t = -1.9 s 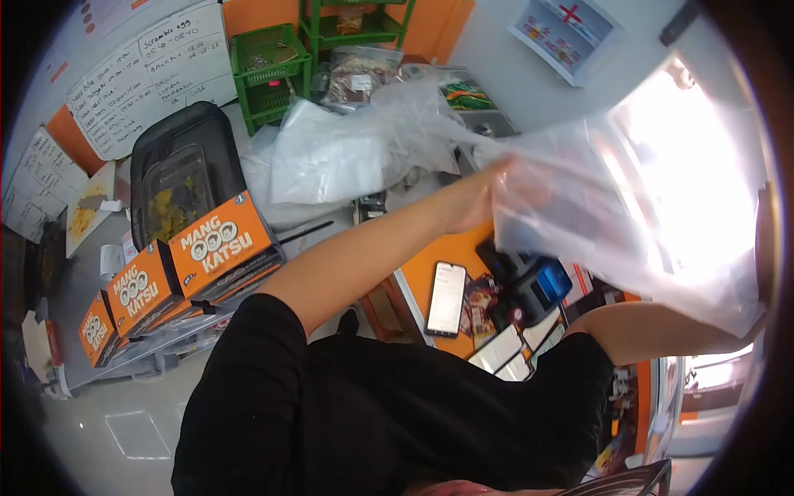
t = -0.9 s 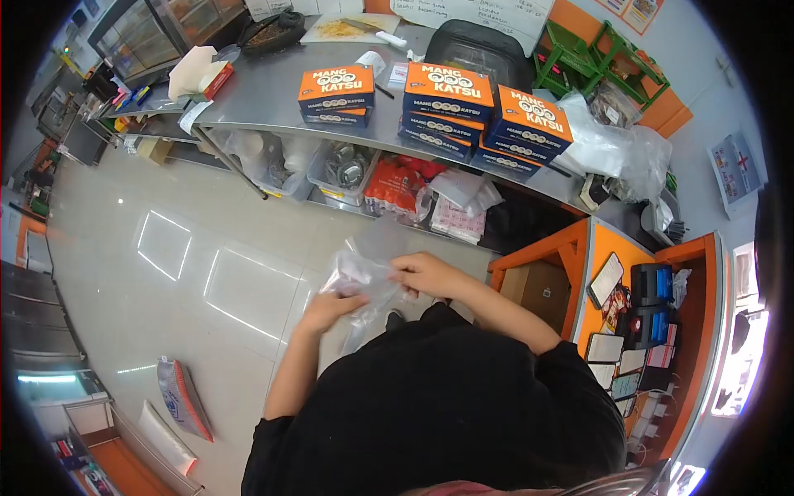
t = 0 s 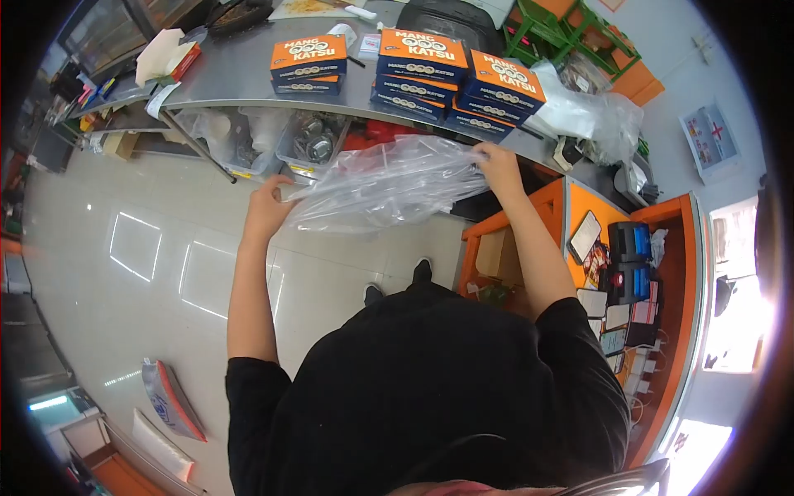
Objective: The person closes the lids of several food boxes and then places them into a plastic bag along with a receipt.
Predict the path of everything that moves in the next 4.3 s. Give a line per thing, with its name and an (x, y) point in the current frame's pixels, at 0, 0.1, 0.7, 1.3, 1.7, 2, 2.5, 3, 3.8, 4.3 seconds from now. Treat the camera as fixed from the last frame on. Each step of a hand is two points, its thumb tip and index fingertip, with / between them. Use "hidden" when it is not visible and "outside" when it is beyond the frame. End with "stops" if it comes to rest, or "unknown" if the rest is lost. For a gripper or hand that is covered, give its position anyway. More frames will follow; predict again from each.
clear plastic bag: (387, 186) (387, 184) (344, 237) (389, 222) (286, 245) (214, 164) outside (198, 4) (170, 9) (205, 8)
orange and blue Mang Katsu box: (309, 56) (309, 56) (309, 56) (309, 56) (309, 56) (309, 56) (295, 41) outside (234, 46) (236, 17)
left hand: (302, 198)/(288, 185) (300, 206)/(282, 187) (314, 195)/(319, 183) (365, 275)/(373, 258) (201, 260)/(204, 238) (189, 111)/(179, 103) outside (183, 9)/(190, 1) (150, 31)/(158, 12) (171, 30)/(187, 8)
right hand: (470, 157)/(470, 153) (467, 151)/(469, 147) (410, 228)/(396, 238) (447, 138)/(438, 155) (359, 187)/(357, 184) (304, 86)/(298, 65) (299, 54)/(300, 26) outside (249, 57)/(226, 50) (261, 15)/(263, 13)

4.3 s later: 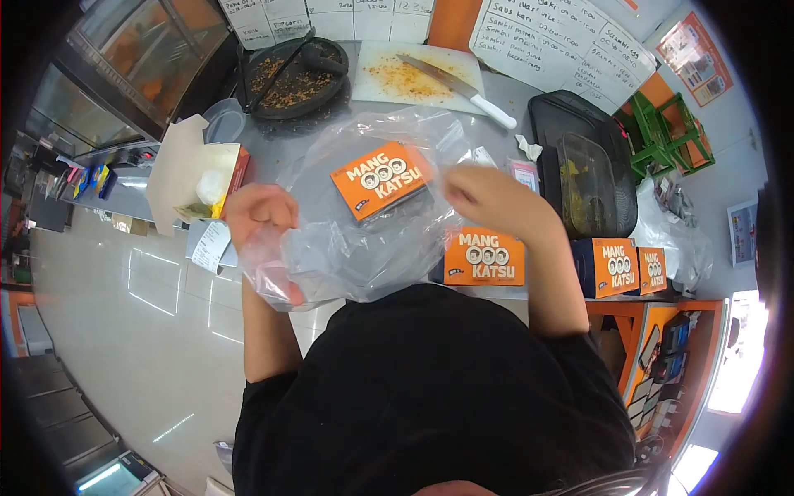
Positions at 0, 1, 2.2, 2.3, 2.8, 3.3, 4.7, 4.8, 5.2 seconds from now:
clear plastic bag: (354, 217) (327, 236) (349, 216) (350, 214) (348, 214) (359, 213) (367, 224) (375, 214) (413, 204)
orange and blue Mang Katsu box: (381, 180) hidden (385, 171) (377, 174) (372, 169) (361, 164) stops
orange and blue Mang Katsu box: (484, 257) (310, 158) (337, 241) (337, 241) (337, 241) (343, 236) (415, 190) (417, 186) (422, 155)
left hand: (291, 306)/(275, 191) (227, 180)/(205, 164) (331, 260)/(301, 206) (322, 243)/(290, 203) (317, 282)/(293, 208) (328, 285)/(307, 203) (358, 288)/(352, 240) (383, 261)/(381, 231) (424, 307)/(433, 296)
right hand: (457, 211)/(448, 192) (336, 210)/(305, 101) (362, 206)/(336, 177) (388, 202)/(350, 170) (391, 209)/(361, 192) (356, 239)/(346, 211) (423, 243)/(383, 217) (421, 235)/(394, 201) (431, 194)/(419, 170)

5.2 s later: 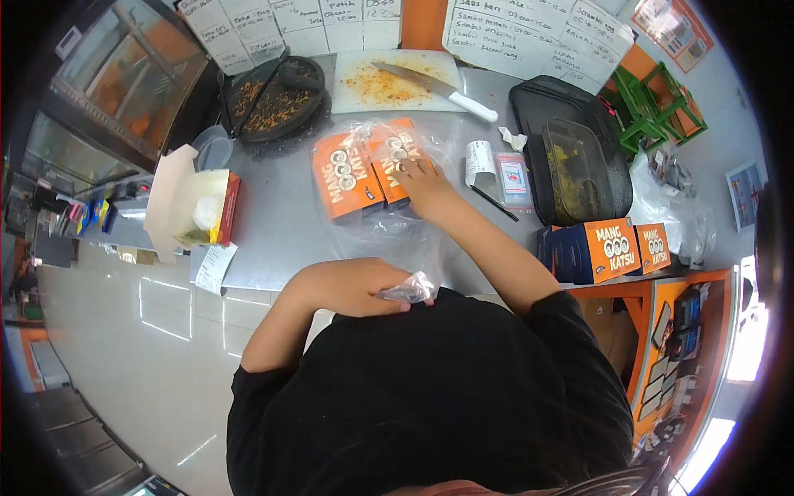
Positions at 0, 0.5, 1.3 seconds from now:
clear plastic bag: (387, 211) (396, 192) (361, 244)
orange and blue Mang Katsu box: (399, 161) (438, 162) hidden
orange and blue Mang Katsu box: (604, 249) (602, 249) (377, 170)
left hand: (407, 310)/(416, 299) (359, 257)/(363, 236) (392, 302)/(390, 299)
right hand: (415, 197)/(400, 175) (615, 279)/(615, 220) (413, 246)/(391, 105)

